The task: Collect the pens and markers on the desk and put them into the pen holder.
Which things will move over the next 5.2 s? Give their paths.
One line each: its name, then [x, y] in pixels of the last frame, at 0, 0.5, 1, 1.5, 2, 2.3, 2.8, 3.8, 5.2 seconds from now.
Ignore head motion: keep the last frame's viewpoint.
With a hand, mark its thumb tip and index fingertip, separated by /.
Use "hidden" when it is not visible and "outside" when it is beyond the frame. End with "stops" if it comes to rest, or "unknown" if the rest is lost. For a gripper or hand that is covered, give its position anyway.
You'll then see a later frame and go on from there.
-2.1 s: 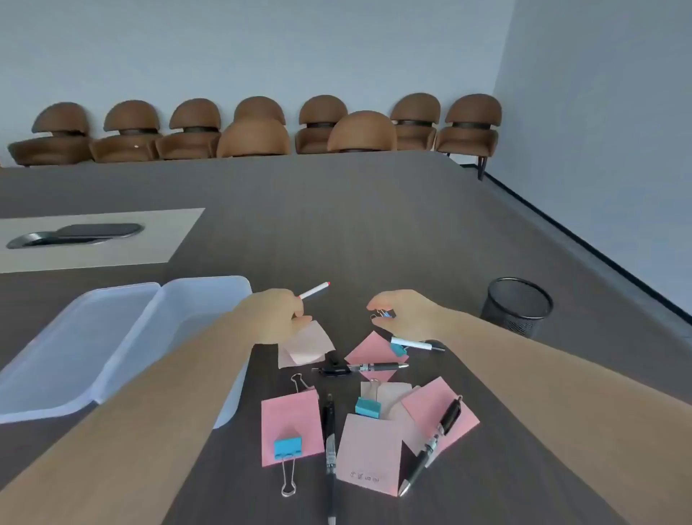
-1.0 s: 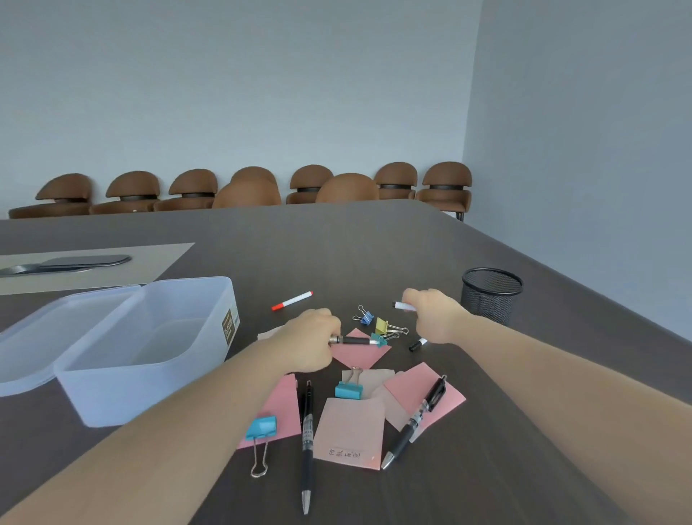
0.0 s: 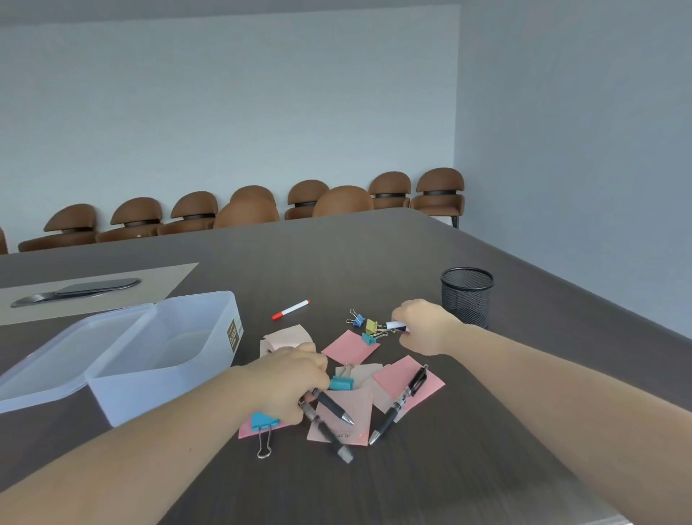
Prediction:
black pen: [324, 401] [345, 360] [408, 372] [320, 292] [273, 310] [270, 315] [259, 322] [263, 324] [322, 303]
black pen: [322, 428] [334, 363] [411, 379] [313, 292] [264, 310] [264, 315] hidden hidden [315, 303]
black pen: [400, 404] [400, 404] [406, 394] [324, 339] [283, 350] [281, 367] hidden hidden hidden
white marker with black cap: [397, 325] [390, 321] [401, 314] [379, 309] [310, 320] [300, 325] [307, 283] [297, 313] [368, 316]
white marker with red cap: [290, 310] [290, 310] [290, 310] [290, 310] [290, 310] [290, 310] [290, 310] [294, 306] [362, 316]
pale pink sticky note with writing: [343, 417] [343, 417] [343, 417] [323, 398] [331, 414] stops
left hand: [302, 403]/[313, 392] [308, 373]/[326, 363] [401, 409]/[390, 393] [325, 320]/[325, 323] [276, 333]/[277, 330] [275, 336]/[274, 334] [267, 340]/[268, 339] [268, 342]/[271, 343] [333, 301]/[332, 317]
right hand: [407, 331]/[405, 330] [403, 320]/[407, 329] [409, 317]/[414, 327] [387, 318]/[394, 324] [312, 338]/[326, 331] [311, 344]/[315, 337] [322, 294]/[322, 298] [311, 312]/[309, 309] [341, 316]/[363, 324]

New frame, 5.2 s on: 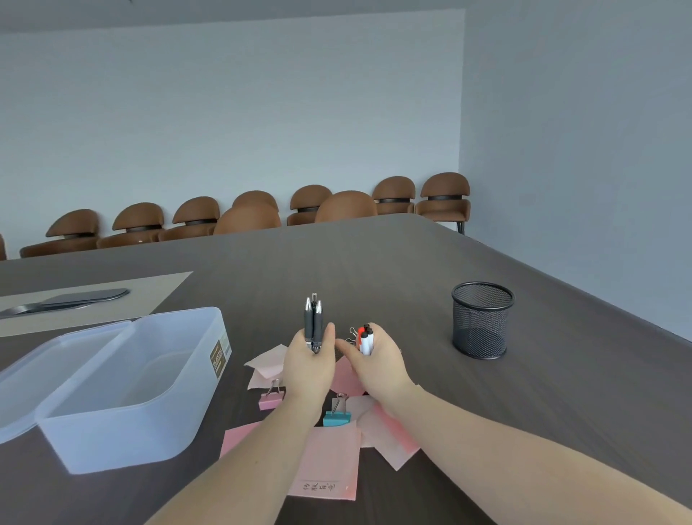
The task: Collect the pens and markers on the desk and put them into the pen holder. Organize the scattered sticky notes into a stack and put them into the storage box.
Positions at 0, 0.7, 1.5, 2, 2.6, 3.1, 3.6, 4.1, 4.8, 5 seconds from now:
black pen: [317, 325] [474, 221] [465, 292] stops
black pen: [308, 325] [462, 222] hidden hidden hidden hidden hidden hidden hidden hidden
white marker with black cap: [369, 339] [513, 234] [490, 318] stops
white marker with red cap: [362, 340] [513, 231] [482, 311] stops
pink sticky note: [239, 438] [239, 438] [239, 438] [239, 438] [248, 459] [264, 395] [279, 366] [281, 376] [265, 353] [270, 360]
pink sticky note: [398, 430] [398, 430] [398, 430] [398, 430] [425, 416] [386, 388] [391, 434] [390, 428] [356, 367] [355, 377]
pale pink sticky note: [267, 366] [267, 366] [267, 366] [267, 366] [267, 366] [267, 366] [278, 356] [288, 348] [276, 323] [284, 325]
pale pink sticky notes: [378, 433] [378, 433] [378, 433] [378, 433] [378, 433] [378, 433] [378, 433] [423, 432] [319, 370] [316, 376]
left hand: [330, 322]/[328, 341] [490, 218]/[486, 238] [440, 250]/[431, 249] [306, 382]/[290, 389] [272, 451]/[267, 402] [282, 376]/[267, 376] [285, 342]/[276, 343] [281, 368]/[271, 359] [269, 345]/[267, 332] [278, 345]/[275, 330]
right hand: [338, 339]/[363, 350] [488, 230]/[504, 241] [472, 244]/[475, 242] [388, 395]/[382, 363] [394, 440]/[387, 389] [366, 383]/[373, 378] [382, 448]/[368, 385] [375, 439]/[394, 407] [349, 375]/[355, 362] [345, 389]/[350, 363]

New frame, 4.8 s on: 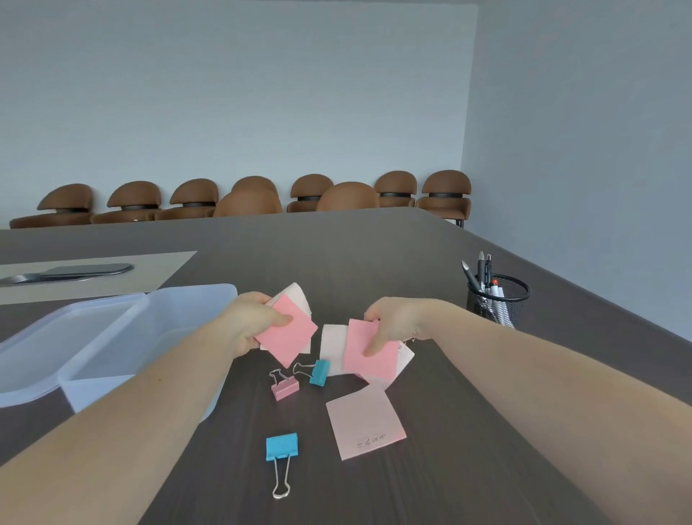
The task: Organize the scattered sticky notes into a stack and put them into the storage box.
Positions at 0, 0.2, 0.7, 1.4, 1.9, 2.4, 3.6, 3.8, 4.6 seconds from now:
pink sticky note: [287, 330] [292, 337] [308, 351] [350, 416] [345, 434] [339, 397] hidden hidden hidden
pink sticky note: [371, 350] [368, 360] [369, 361] [393, 329] [402, 328] [393, 353] [366, 336] [369, 335] [360, 336]
pale pink sticky note: [294, 302] [302, 304] [327, 319] [374, 375] [367, 393] hidden hidden hidden hidden
pale pink sticky note with writing: [365, 421] [365, 421] [365, 421] [401, 440] [401, 435] hidden hidden hidden hidden
pale pink sticky notes: [337, 350] [332, 355] [401, 365] [375, 314] [389, 307] [369, 334] hidden hidden hidden
left hand: [288, 323]/[285, 311] [297, 324]/[293, 310] [314, 340]/[317, 327] [362, 404]/[356, 376] [369, 442]/[339, 396] [349, 373]/[353, 356] [344, 287]/[347, 305] [362, 290]/[345, 295] [327, 283]/[343, 293]
right hand: [368, 356]/[372, 345] [363, 369]/[365, 346] [366, 370]/[365, 345] [391, 332]/[389, 310] [404, 327]/[412, 308] [395, 354]/[389, 315] [363, 339]/[371, 302] [366, 338]/[377, 287] [375, 340]/[365, 305]

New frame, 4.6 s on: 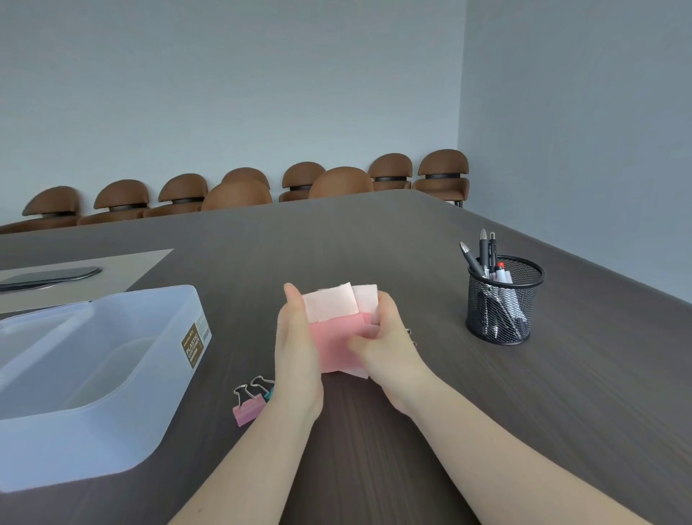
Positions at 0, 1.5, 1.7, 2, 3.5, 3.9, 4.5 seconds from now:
pink sticky note: [338, 341] [348, 352] [348, 352] [347, 354] [349, 346] [345, 335] [321, 306]
left hand: [290, 278]/[318, 289] [331, 303]/[335, 320] [315, 313]/[330, 316] [308, 291]/[334, 329] [332, 351]/[352, 329] [335, 344]/[339, 321] [307, 297]/[314, 288]
right hand: [359, 343]/[345, 302] [350, 297]/[352, 303] [364, 307]/[360, 303] [355, 305]/[362, 327] [383, 323]/[368, 299] [376, 344]/[358, 299] [357, 311]/[353, 283]

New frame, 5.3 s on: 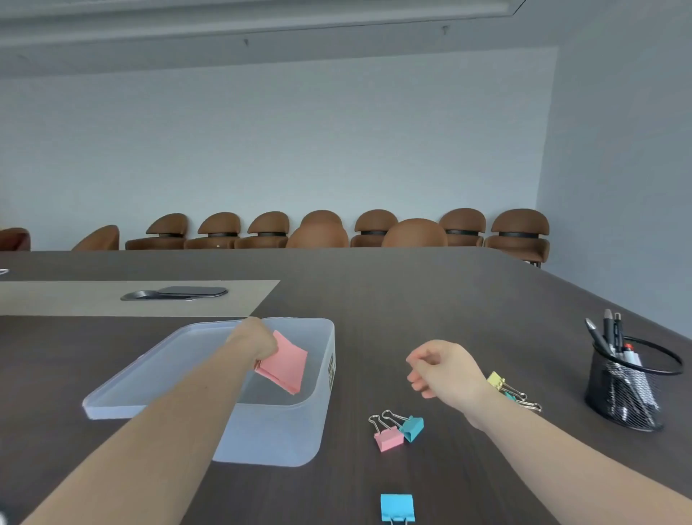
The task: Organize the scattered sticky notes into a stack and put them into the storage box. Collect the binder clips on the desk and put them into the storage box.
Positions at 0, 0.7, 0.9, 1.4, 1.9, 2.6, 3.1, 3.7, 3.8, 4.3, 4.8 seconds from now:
pink sticky note: [282, 362] [284, 384] [283, 385] [278, 371] stops
large blue binder clip: [397, 508] [397, 508] [397, 508] [397, 508] [397, 508] [397, 508] [397, 508] outside outside outside outside
bunch of small binder clips: [501, 385] [501, 385] [501, 385] [501, 385] [501, 385] [501, 385] [489, 387] [502, 408] [504, 416] [517, 424] [526, 446]
left hand: [263, 349]/[263, 356] [310, 369]/[305, 372] [298, 374]/[300, 373] [296, 352]/[297, 358] [414, 370]/[391, 360] [402, 406]/[395, 391] [404, 385]/[396, 389] [448, 503]/[396, 481] [430, 484]/[394, 462] [443, 493]/[401, 509] outside
right hand: [419, 361]/[408, 365] [401, 370]/[391, 373] [411, 369]/[402, 374] [420, 361]/[413, 367] [460, 383]/[456, 386] [469, 395]/[482, 354] [466, 380]/[485, 384] [485, 399]/[500, 401] [486, 404]/[503, 405] [490, 408]/[505, 424] [494, 424]/[514, 443]

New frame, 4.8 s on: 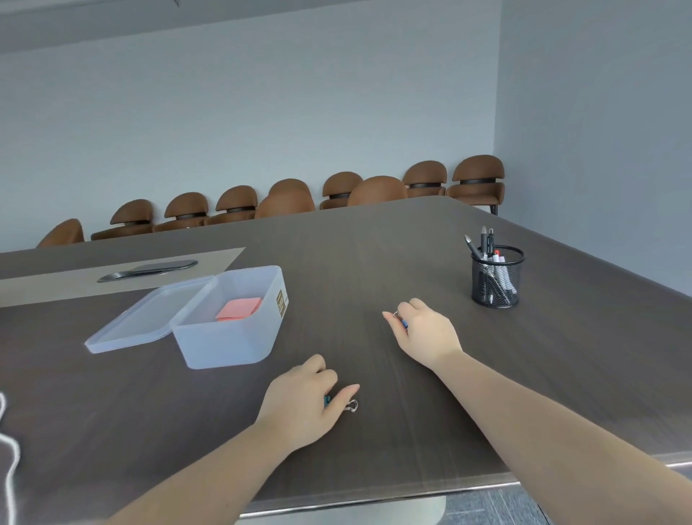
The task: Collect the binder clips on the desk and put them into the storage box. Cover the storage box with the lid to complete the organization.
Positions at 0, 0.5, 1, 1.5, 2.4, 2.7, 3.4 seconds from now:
large blue binder clip: [328, 402] [327, 393] [325, 379] [315, 311] hidden hidden hidden
bunch of small binder clips: [401, 319] [409, 324] [406, 327] [399, 320] [224, 281] [232, 305] hidden
left hand: [353, 389]/[316, 406] [349, 380]/[315, 394] [342, 361]/[311, 383] [306, 293]/[281, 322] [238, 305]/[242, 311] [210, 304]/[209, 309] [155, 326]/[156, 337]
right hand: [390, 314]/[406, 325] [395, 313]/[411, 325] [402, 323]/[416, 330] [388, 309]/[416, 331] [218, 278]/[237, 295] [231, 294]/[237, 298] [271, 301]/[263, 305]

